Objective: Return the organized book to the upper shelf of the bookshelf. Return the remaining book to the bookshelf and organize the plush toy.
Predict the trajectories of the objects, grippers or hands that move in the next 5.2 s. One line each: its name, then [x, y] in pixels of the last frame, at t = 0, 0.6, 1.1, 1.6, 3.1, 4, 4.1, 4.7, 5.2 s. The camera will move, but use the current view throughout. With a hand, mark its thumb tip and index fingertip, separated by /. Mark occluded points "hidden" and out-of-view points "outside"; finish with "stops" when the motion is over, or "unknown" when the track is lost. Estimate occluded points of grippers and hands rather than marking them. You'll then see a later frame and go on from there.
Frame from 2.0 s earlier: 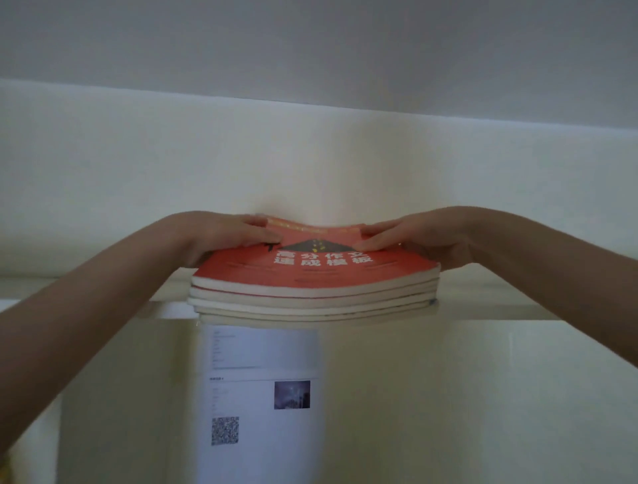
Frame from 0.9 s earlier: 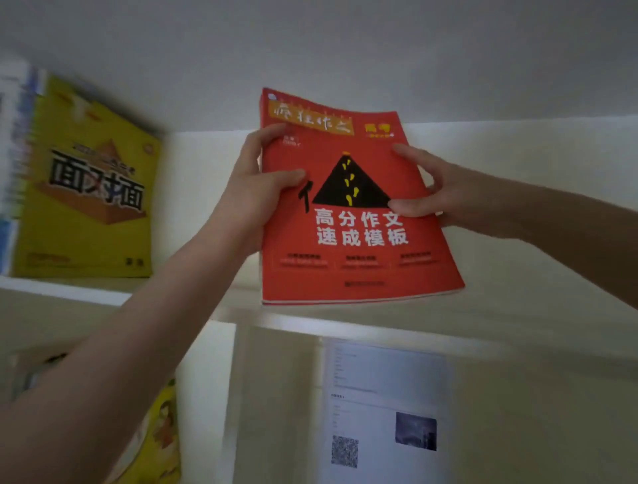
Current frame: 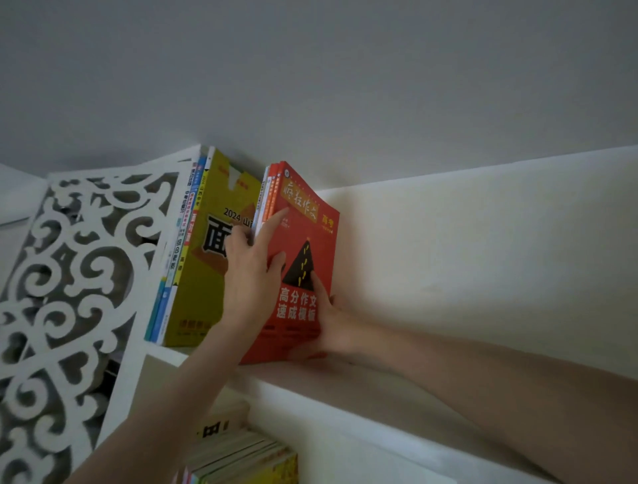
stack of books with red cover: [291, 264] [259, 272] [251, 265] [256, 264] hidden hidden hidden hidden hidden
left hand: [278, 249]/[280, 206] [241, 258]/[238, 218] [243, 256]/[218, 214] [258, 258]/[211, 209] unknown
right hand: [287, 352]/[319, 268] [241, 353]/[271, 281] [229, 345]/[262, 279] [237, 345]/[271, 270] unknown

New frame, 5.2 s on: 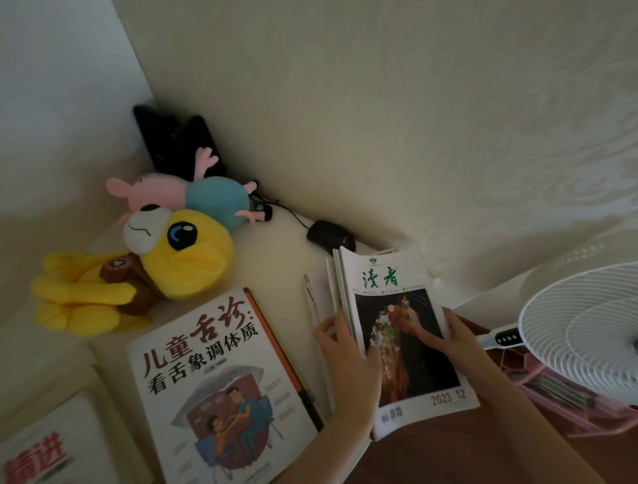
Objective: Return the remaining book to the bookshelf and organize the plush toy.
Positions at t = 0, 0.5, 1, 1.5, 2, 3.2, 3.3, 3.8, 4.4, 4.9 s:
stack of magazines with horse cover: [403, 339] [416, 335] [399, 306] [369, 241] hidden hidden hidden hidden hidden hidden
left hand: [378, 338]/[346, 301] [397, 333]/[386, 305] [372, 313]/[352, 263] [305, 248]/[308, 168] unknown
right hand: [409, 331]/[424, 311] [428, 335]/[444, 302] [426, 329]/[478, 288] [405, 275]/[465, 211] unknown

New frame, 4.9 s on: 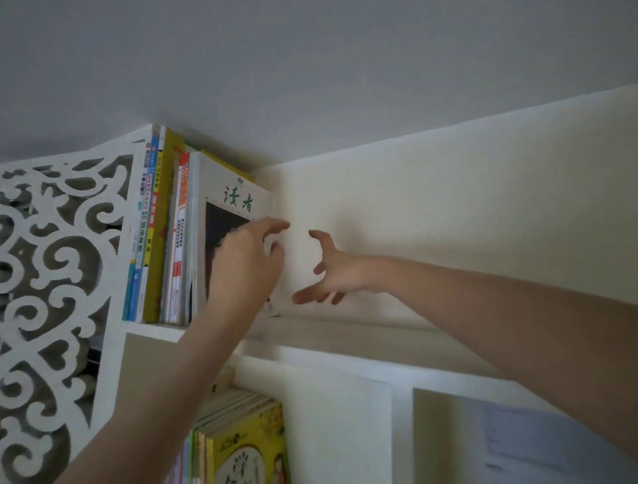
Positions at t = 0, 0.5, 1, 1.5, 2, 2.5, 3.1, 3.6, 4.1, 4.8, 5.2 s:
left hand: [274, 238]/[286, 219] outside unknown
right hand: [290, 298]/[310, 228] outside unknown

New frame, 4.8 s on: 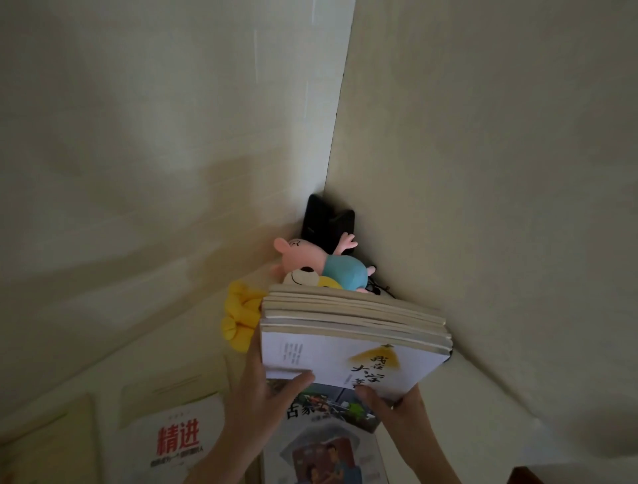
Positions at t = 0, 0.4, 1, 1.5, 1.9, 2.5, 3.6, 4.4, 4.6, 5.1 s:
left hand: [309, 370]/[279, 317] [302, 368]/[282, 325] [291, 319]/[274, 256] unknown
right hand: [358, 396]/[374, 360] [357, 391]/[386, 356] [377, 371]/[450, 304] unknown

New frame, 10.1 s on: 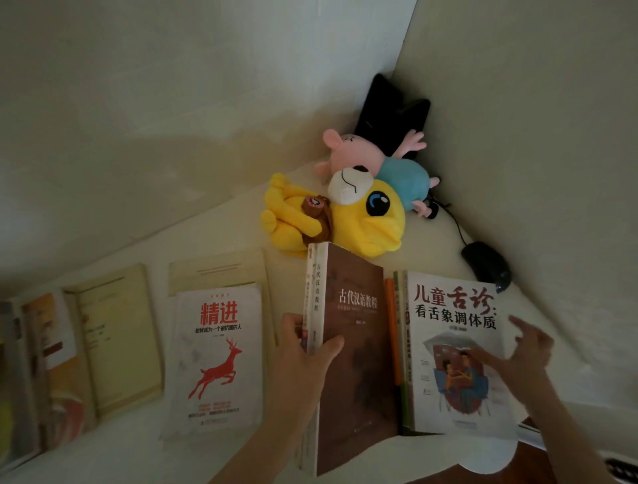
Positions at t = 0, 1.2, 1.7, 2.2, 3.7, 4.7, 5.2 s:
right hand: [465, 353]/[503, 324] [216, 274]/outside unknown

